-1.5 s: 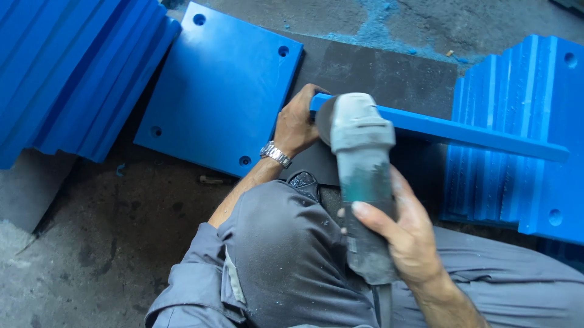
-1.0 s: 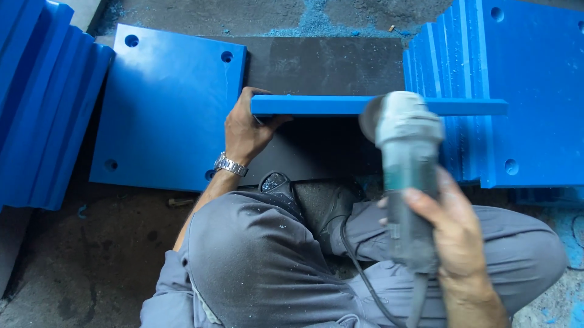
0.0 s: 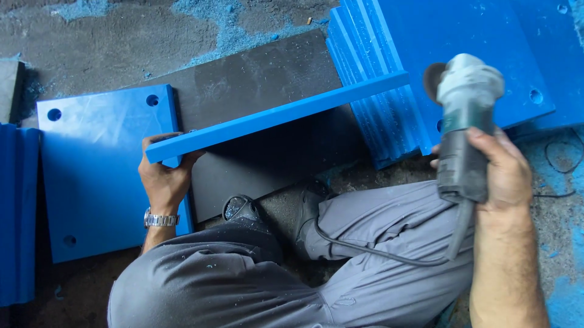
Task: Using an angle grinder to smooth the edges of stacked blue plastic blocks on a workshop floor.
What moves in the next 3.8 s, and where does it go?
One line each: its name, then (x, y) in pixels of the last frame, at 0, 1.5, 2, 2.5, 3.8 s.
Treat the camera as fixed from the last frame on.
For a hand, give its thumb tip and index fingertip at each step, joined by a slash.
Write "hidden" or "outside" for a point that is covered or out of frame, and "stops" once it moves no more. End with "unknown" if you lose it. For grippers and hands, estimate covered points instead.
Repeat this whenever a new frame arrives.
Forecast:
angle grinder: (466, 123) (503, 144) (486, 146) (470, 148) (462, 148)
blue plastic plate with four holes: (281, 116) (294, 64) (264, 68) (245, 93) (196, 76)
left hand: (204, 153)/(173, 138) (334, 15)/outside (185, 69)/(163, 44) (162, 119)/(140, 100) (302, 22)/(293, 6)
right hand: (466, 141)/(453, 121) (503, 153)/(470, 139) (498, 174)/(467, 147) (475, 165)/(459, 144) (462, 165)/(439, 140)

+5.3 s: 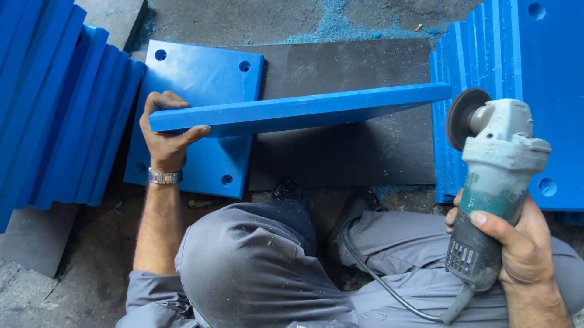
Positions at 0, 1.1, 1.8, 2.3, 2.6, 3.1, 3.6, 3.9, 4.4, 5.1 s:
angle grinder: (494, 187) (291, 185) (314, 175) (368, 170) (376, 171) (406, 168) (407, 168) (448, 168) (444, 167) (410, 166)
blue plastic plate with four holes: (299, 111) (312, 107) (297, 111) (299, 112) (294, 111) (288, 114) (287, 116) (291, 119) (288, 114) (287, 113)
left hand: (209, 129)/(182, 108) (218, 129)/(200, 113) (222, 134)/(204, 117) (219, 133)/(201, 119) (216, 130)/(199, 118) (210, 131)/(198, 119) (208, 131)/(196, 119) (214, 136)/(199, 124) (208, 131)/(196, 119) (215, 131)/(196, 116)
right hand: (482, 212)/(479, 179) (275, 212)/(292, 170) (301, 197)/(319, 168) (355, 186)/(373, 162) (349, 198)/(363, 165) (390, 186)/(407, 155) (393, 189)/(408, 157) (433, 177)/(444, 161) (415, 183)/(427, 161) (381, 182)/(396, 158)

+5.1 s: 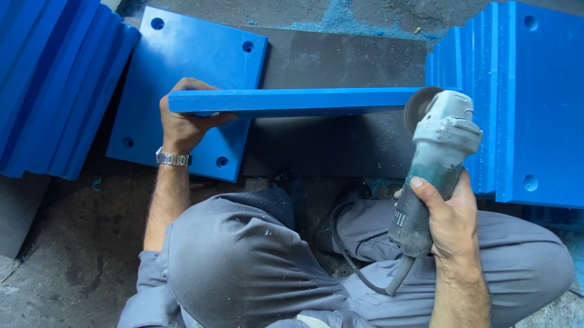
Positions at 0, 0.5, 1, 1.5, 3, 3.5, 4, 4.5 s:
angle grinder: (436, 169) (363, 164) (277, 161) (294, 158) (250, 168) (485, 161) (583, 228) outside
blue plastic plate with four holes: (310, 102) (309, 102) (315, 104) (322, 102) (317, 105) (317, 105) (318, 91) (331, 101)
left hand: (232, 112)/(214, 94) (229, 114)/(212, 97) (224, 114)/(209, 97) (225, 116)/(205, 97) (227, 112)/(209, 98) (233, 123)/(215, 101) (287, 95)/(281, 60) (355, 84)/(348, 55)
right hand: (407, 182)/(420, 159) (333, 195)/(355, 154) (270, 187)/(293, 131) (282, 188)/(306, 140) (238, 194)/(261, 144) (488, 166)/(467, 169) unknown

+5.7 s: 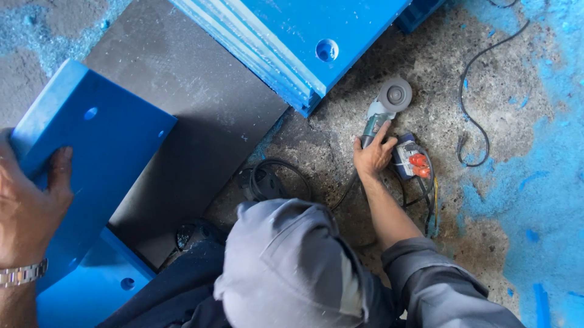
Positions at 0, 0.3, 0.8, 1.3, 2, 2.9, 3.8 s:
angle grinder: (380, 120) (368, 115) hidden hidden hidden hidden hidden
blue plastic plate with four holes: (82, 169) (71, 168) (62, 224) (100, 236) (70, 286) (20, 295) (22, 277)
left hand: (61, 164)/(18, 153) (50, 163)/outside outside outside/(89, 315) outside (97, 316)/outside (167, 315)/(153, 318)
right hand: (355, 141)/(392, 122) (344, 131)/(375, 114) (167, 88)/(179, 117) (172, 110)/(185, 107) (91, 168)/(104, 163) (75, 262)/(80, 234) (141, 130)/(142, 115)

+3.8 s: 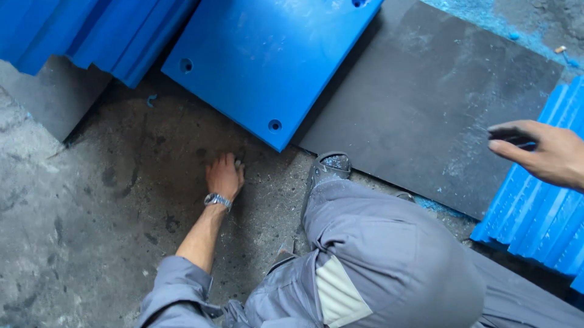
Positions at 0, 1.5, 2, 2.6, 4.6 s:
blue plastic plate with four holes: hidden outside (581, 209) (522, 174) outside
left hand: (240, 170)/(234, 158) outside/(558, 222) (516, 194)/(473, 177) (429, 168)/(390, 165) (476, 104)/(498, 48)
right hand: (485, 148)/(488, 137) outside outside/(570, 321) (581, 320)/(573, 300) unknown

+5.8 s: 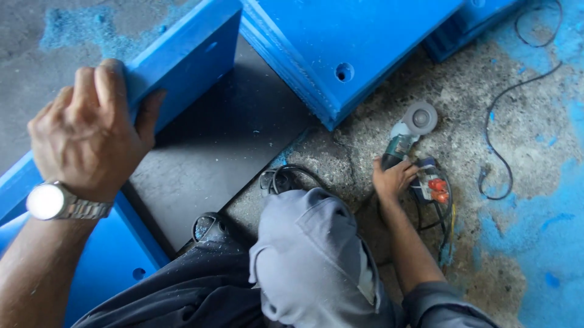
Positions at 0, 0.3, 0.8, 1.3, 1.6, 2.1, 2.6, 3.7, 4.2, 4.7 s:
angle grinder: (401, 146) (406, 143) (445, 131) outside outside (324, 95) (326, 93) (309, 97) (303, 97) (287, 108)
blue plastic plate with four holes: (137, 105) (124, 121) (125, 110) (129, 95) (131, 102) (142, 126) (150, 125) (160, 126) (163, 127) (158, 127)
left hand: (157, 97)/(110, 75) (165, 102)/(123, 79) (161, 92)/(118, 68) (114, 116)/(51, 89) (104, 151)/(46, 132) (122, 180)/(75, 172) (121, 182)/(74, 176) (129, 185)/(84, 178) (132, 184)/(90, 179) (134, 184)/(92, 177)
right hand: (376, 157)/(406, 157) (382, 155)/(417, 156) (420, 147)/(433, 136) outside outside (330, 128)/(316, 97) (322, 137)/(314, 108) (303, 134)/(302, 106) (296, 135)/(297, 108) (282, 145)/(286, 123)

